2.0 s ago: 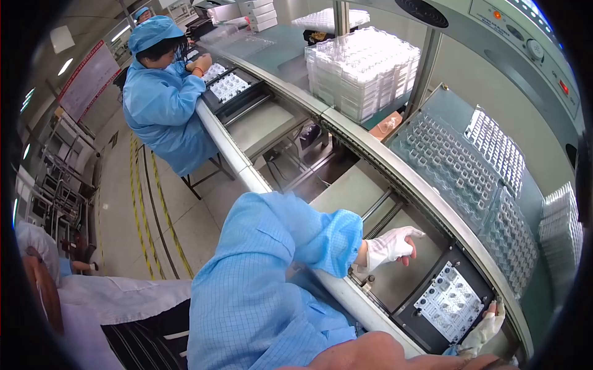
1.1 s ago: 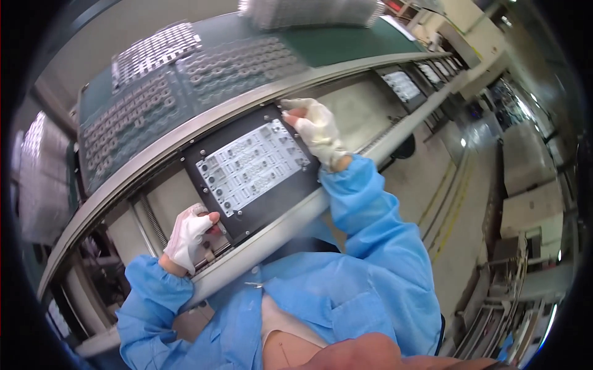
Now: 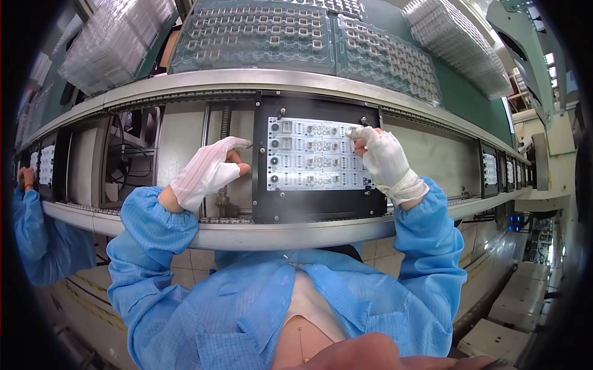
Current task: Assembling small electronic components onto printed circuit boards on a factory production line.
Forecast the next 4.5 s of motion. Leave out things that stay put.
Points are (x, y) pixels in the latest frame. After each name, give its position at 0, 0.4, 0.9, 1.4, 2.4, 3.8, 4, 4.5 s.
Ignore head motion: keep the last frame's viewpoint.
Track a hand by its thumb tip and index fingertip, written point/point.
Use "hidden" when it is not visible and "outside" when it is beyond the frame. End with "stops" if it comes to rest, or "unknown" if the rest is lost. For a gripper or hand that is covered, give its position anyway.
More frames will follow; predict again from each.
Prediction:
small square metal connector: (357, 145) (349, 142) (371, 163) (357, 179) stops
small square metal connector: hidden hidden hidden (268, 53) (287, 179) (279, 187) (275, 190) hidden
small square metal connector: hidden hidden hidden hidden (402, 83) (370, 138) (365, 139) (363, 143)
left hand: (249, 169)/(247, 148) (236, 166)/(240, 145) (229, 75)/(239, 55) (261, 52)/(279, 43) (294, 171)/(313, 155) (262, 191)/(283, 174) (260, 192)/(283, 174) (269, 192)/(287, 180)
right hand: (367, 152)/(353, 137) (362, 151)/(346, 136) (373, 164)/(366, 142) (406, 97)/(403, 78) (405, 84)/(399, 67) (366, 142)/(371, 130) (361, 142)/(366, 132) (358, 144)/(361, 131)

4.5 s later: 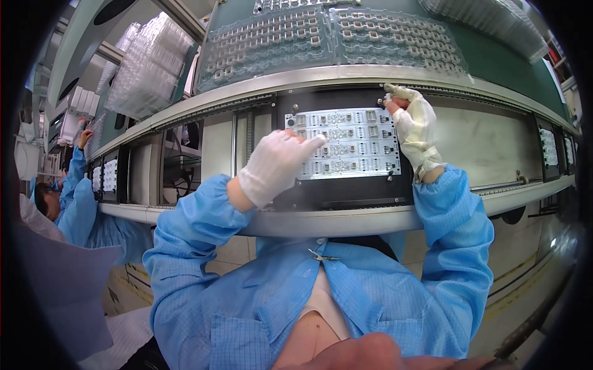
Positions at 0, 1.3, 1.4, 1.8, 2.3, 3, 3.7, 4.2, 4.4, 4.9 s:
small square metal connector: (387, 98) (369, 151) (369, 145) (367, 151) stops
small square metal connector: hidden hidden hidden (302, 41) (287, 115) hidden hidden (301, 180) (286, 179) (286, 179)
small square metal connector: hidden hidden hidden hidden (365, 27) (384, 92) (375, 102) (379, 168) (375, 169) (368, 170)
left hand: (304, 156)/(318, 142) (269, 92)/(278, 77) (274, 61)/(282, 47) (309, 39)/(319, 31) (300, 128)/(316, 110) (308, 173)/(324, 157) (308, 170)/(320, 163) (308, 171)/(315, 159) (306, 161)/(311, 147) (291, 147)/(298, 136)
right hand: (387, 102)/(390, 89) (392, 156)/(374, 137) (394, 156)/(377, 136) (407, 66)/(398, 50) (375, 28)/(368, 20) (402, 101)/(392, 76) (387, 104)/(387, 83) (400, 157)/(388, 122) (399, 163)/(381, 134) (394, 162)/(369, 141)

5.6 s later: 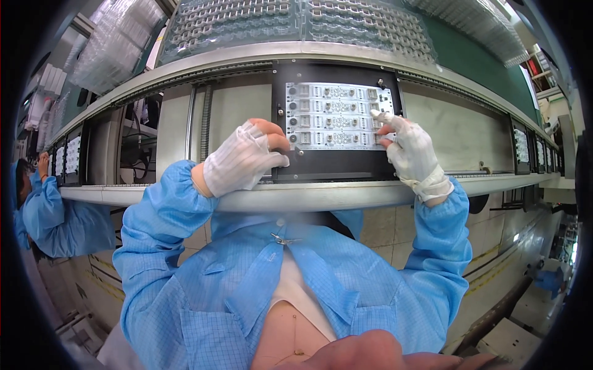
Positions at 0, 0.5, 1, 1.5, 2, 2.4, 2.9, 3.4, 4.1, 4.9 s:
black carrier with white circuit board panel: (338, 118) (331, 112) (343, 102) stops
left hand: (270, 161)/(285, 159) (253, 153)/(259, 153) (292, 102)/(312, 89) (308, 111)/(320, 102) (313, 124)/(324, 114) (318, 142)/(325, 135) (307, 123)/(332, 114) (294, 113)/(320, 104) (284, 101)/(302, 72) (318, 113)/(335, 98)
right hand: (389, 141)/(378, 114) (400, 105)/(391, 92) (359, 99)/(342, 83) (371, 109)/(355, 94) (376, 125)/(358, 108) (383, 137)/(365, 117) (410, 93)/(397, 71) (390, 55)/(374, 34) (402, 93)/(380, 62) (375, 74)/(339, 47)

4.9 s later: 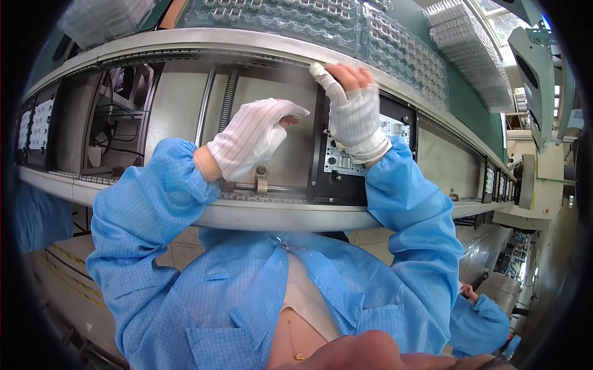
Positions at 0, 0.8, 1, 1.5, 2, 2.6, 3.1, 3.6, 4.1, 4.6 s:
black carrier with white circuit board panel: (363, 148) (363, 148) (363, 148) (325, 133) (310, 138) (300, 143) (359, 148) (456, 154) stops
black carrier with white circuit board panel: (41, 126) (41, 126) (41, 126) (41, 126) (41, 126) (41, 126) (41, 126) (41, 126) (41, 126) (82, 125)
left hand: (282, 126)/(301, 113) (286, 134)/(292, 120) (288, 130)/(286, 117) (274, 125)/(276, 116) (245, 152)/(263, 112) (232, 155)/(241, 107) (294, 175)/(305, 139) (213, 87)/(217, 75) (87, 124)/(85, 128) (113, 150)/(108, 150)
right hand: (344, 95)/(317, 65) (344, 56)/(329, 26) (358, 82)/(350, 49) (327, 154)/(305, 124) (366, 141)/(384, 108) (357, 148)/(370, 123) (308, 199)/(296, 177) (369, 145)/(367, 139) (390, 135)/(393, 130) (356, 55)/(351, 39)

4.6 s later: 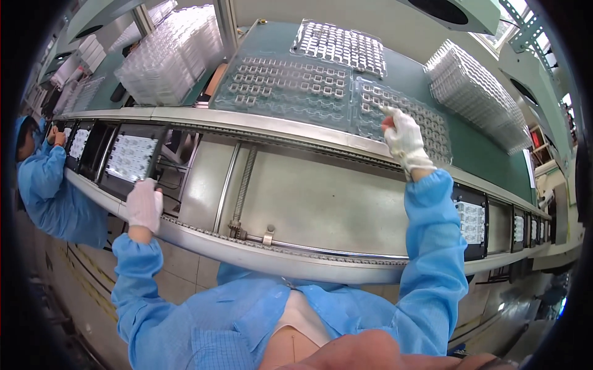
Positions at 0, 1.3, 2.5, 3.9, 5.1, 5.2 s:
black carrier with white circuit board panel: (131, 158) (294, 196) stops
small square metal connector: (384, 124) (362, 162) (350, 156) (332, 179) stops
small square metal connector: hidden (257, 85) (260, 155) (271, 166) (271, 166) hidden
small square metal connector: hidden hidden hidden hidden (268, 165) (272, 181)
left hand: (158, 189)/(153, 188) (255, 94)/(268, 82) (260, 157)/(277, 147) (261, 157)/(279, 144) (265, 161)/(283, 144) (270, 182)/(287, 168)
right hand: (389, 127)/(383, 110) (373, 172)/(373, 152) (362, 173)/(359, 153) (368, 192)/(345, 172) (393, 96)/(386, 82) (392, 92)/(385, 74)

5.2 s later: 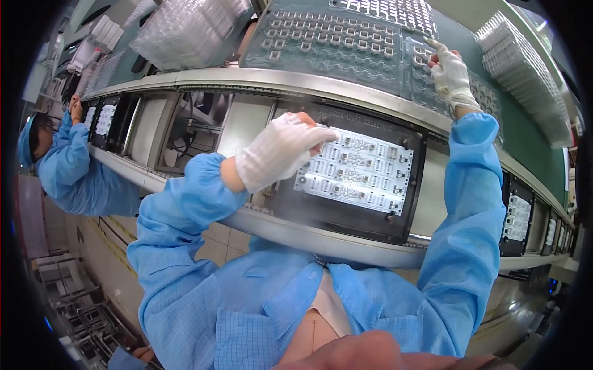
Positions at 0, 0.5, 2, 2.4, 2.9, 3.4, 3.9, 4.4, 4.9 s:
small square metal connector: (318, 148) (315, 125) hidden hidden hidden hidden hidden hidden hidden
small square metal connector: (431, 61) (413, 121) (418, 133) (429, 130) hidden hidden hidden hidden hidden
left hand: (316, 148)/(335, 135) (311, 146)/(331, 136) (347, 142)/(353, 137) (352, 146)/(348, 141) (353, 150)/(351, 147) (344, 154)/(340, 150) (343, 155)/(339, 152) (339, 154)/(332, 151) (337, 152)/(330, 149)
right hand: (435, 62)/(429, 43) (419, 127)/(417, 103) (423, 136)/(424, 116) (432, 130)/(435, 117) (440, 135)/(444, 124) (433, 136)/(438, 125) (431, 137)/(435, 126) stops

